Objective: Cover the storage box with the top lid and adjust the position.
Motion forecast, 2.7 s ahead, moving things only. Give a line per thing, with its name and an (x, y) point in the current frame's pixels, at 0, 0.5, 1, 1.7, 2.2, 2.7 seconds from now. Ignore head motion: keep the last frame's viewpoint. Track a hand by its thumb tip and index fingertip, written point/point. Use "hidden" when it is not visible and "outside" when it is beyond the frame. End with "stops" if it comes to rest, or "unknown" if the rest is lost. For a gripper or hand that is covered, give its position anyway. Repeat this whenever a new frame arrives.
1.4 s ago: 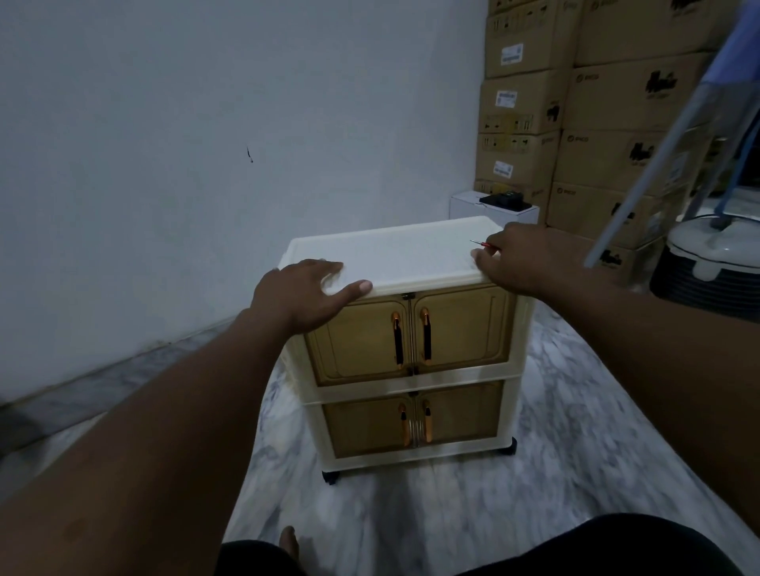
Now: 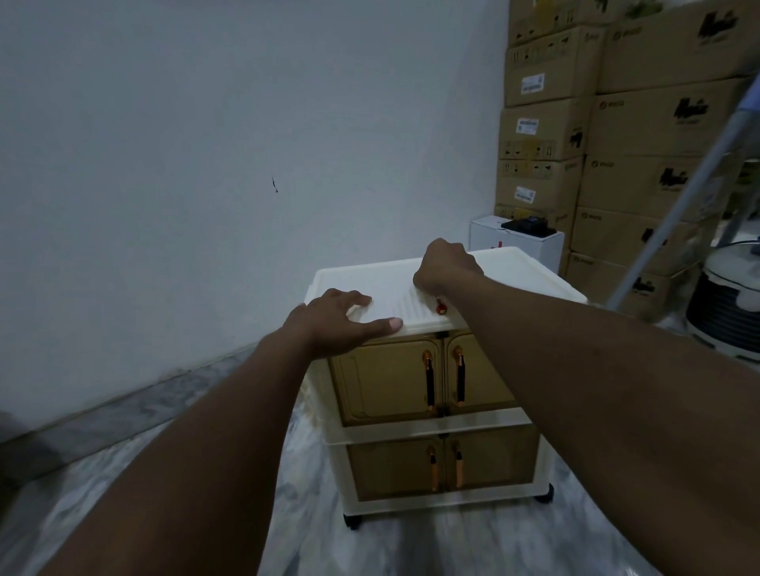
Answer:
white wheeled storage cabinet with amber doors: (437, 386) (437, 386) (419, 380) (259, 418) (227, 394) (214, 347)
left hand: (398, 319)/(369, 297) (349, 292)/(314, 276) (315, 307)/(294, 296) (119, 365)/(98, 356) (95, 346)/(80, 339) (105, 306)/(94, 302)
right hand: (427, 277)/(430, 269) (525, 262)/(554, 259) (496, 278)/(519, 264) (333, 296)/(347, 284) (297, 282)/(308, 271) (274, 257)/(279, 253)

